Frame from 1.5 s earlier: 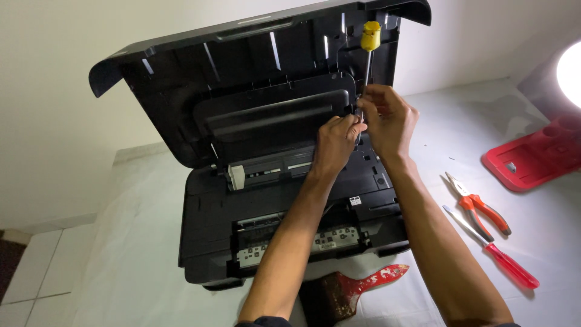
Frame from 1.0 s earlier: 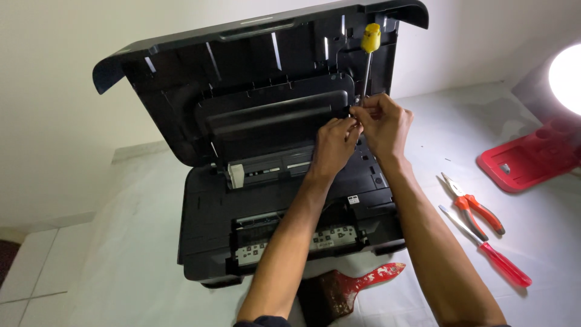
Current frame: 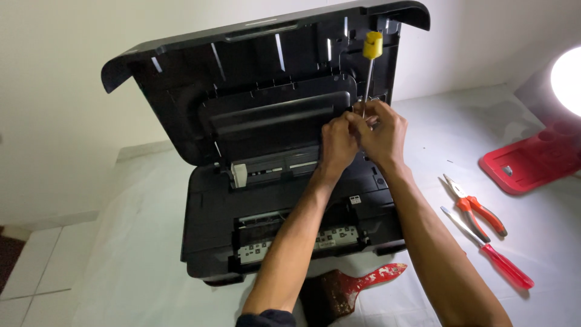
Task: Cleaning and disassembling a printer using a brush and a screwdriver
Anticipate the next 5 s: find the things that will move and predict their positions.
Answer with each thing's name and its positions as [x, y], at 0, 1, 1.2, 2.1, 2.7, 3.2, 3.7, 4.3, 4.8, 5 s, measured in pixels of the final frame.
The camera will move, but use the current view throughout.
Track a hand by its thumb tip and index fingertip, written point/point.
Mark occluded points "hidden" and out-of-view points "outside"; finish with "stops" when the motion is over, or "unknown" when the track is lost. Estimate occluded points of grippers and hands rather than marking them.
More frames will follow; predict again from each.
right hand: [346, 115]/[355, 110] [354, 118]/[365, 116] [357, 117]/[358, 117] [354, 121]/[366, 120] stops

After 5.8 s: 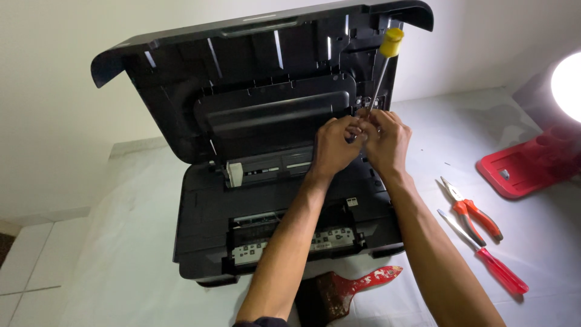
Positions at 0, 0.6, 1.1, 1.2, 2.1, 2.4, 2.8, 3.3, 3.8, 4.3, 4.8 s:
yellow-handled long screwdriver: [380, 80] [374, 84] [389, 85] [390, 84] [460, 87] [467, 77] [485, 53] [455, 133] [432, 188] [444, 204] [457, 206]
left hand: [362, 135]/[360, 127] [356, 136]/[358, 131] [356, 138]/[362, 131] [355, 138]/[362, 131] [362, 136]/[365, 133] [365, 137]/[367, 135] [372, 143]/[369, 143] [377, 149]/[370, 147] [435, 200]/[431, 198] [467, 265]/[459, 258] [444, 269]/[445, 266]
right hand: [357, 122]/[362, 120] [350, 123]/[360, 116] [366, 115]/[367, 107] [367, 114]/[368, 107] [407, 107]/[407, 100] [398, 106]/[395, 99] [421, 98]/[415, 89] [445, 178]/[442, 165] [432, 222]/[432, 219] [448, 249]/[450, 233] [455, 260]/[456, 245]

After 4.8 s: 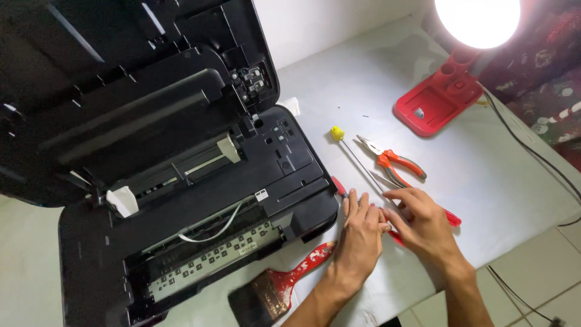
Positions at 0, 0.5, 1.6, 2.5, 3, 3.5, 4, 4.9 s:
crumpled white tissue: [290, 106] [290, 106] hidden [305, 106] [384, 122] [396, 138] [398, 137] [402, 137]
left hand: [379, 223]/[379, 221] [389, 217]/[390, 217] [389, 219]/[392, 205] [385, 209]/[386, 187] [394, 203]/[382, 202] [395, 203]/[383, 201] [396, 204]/[387, 204] [400, 186]/[393, 183]
right hand: [387, 211]/[385, 196] [389, 213]/[399, 195] [301, 115]/[300, 113] [307, 111]/[310, 111] [397, 123]/[403, 123] [409, 131]/[406, 126] [372, 109]/[366, 104] [386, 165]/[381, 148]

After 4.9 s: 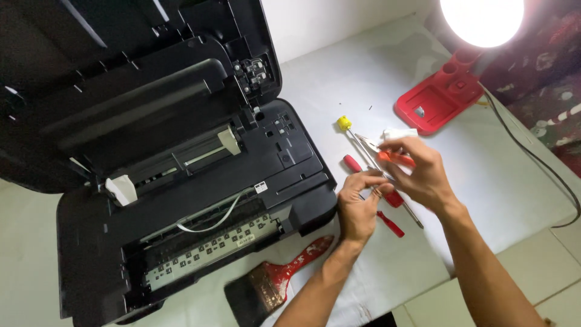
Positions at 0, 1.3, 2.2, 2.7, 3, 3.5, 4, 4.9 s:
yellow-handled long screwdriver: [373, 162] [373, 162] [373, 162] [373, 162] [373, 162] [373, 162] [366, 154] [329, 95]
left hand: [394, 184]/[387, 182] [409, 213]/[380, 184] [427, 218]/[416, 189] [429, 219]/[422, 187] [432, 217]/[428, 198] [401, 224]/[415, 209] [383, 249]/[399, 221] [314, 215]/[301, 185]
right hand: [382, 164]/[377, 146] [343, 148]/[345, 146] [346, 156]/[347, 155] [298, 189]/[308, 149] [334, 173]/[323, 153] [396, 165]/[391, 158] [381, 162]/[387, 167] [317, 162]/[327, 163]

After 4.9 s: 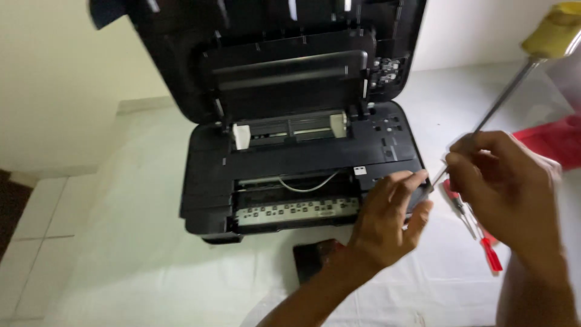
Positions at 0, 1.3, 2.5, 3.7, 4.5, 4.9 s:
yellow-handled long screwdriver: [504, 97] [191, 58] [194, 57] [190, 61] [192, 58] [202, 60]
left hand: [427, 203]/[424, 173] [222, 112]/[215, 111] [215, 116]/[216, 112] [214, 118]/[213, 113] [211, 113]/[212, 109] [215, 117]/[211, 115]
right hand: [448, 157]/[460, 160] [194, 91]/[197, 86] [200, 100]/[200, 98] [197, 101]/[197, 95] [202, 99]/[203, 91] [200, 103]/[202, 95]

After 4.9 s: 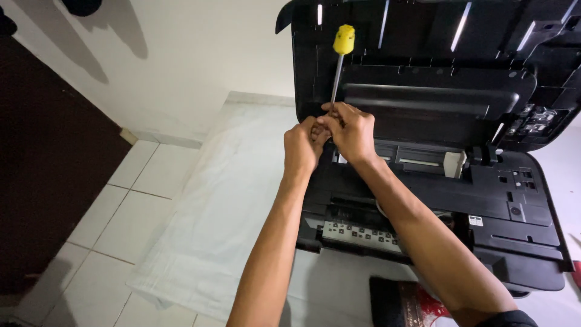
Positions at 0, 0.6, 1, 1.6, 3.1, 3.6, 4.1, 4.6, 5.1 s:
yellow-handled long screwdriver: [337, 78] [329, 78] [328, 78] [330, 80] [326, 78] [333, 78] [332, 79] [319, 86] [327, 81]
right hand: [317, 116]/[322, 109] [316, 115]/[317, 109] [315, 115]/[318, 111] [318, 117]/[329, 115] [319, 99]/[313, 100] [319, 109]/[326, 94] [325, 108]/[322, 110] [314, 118]/[325, 114] [327, 114]/[319, 116]

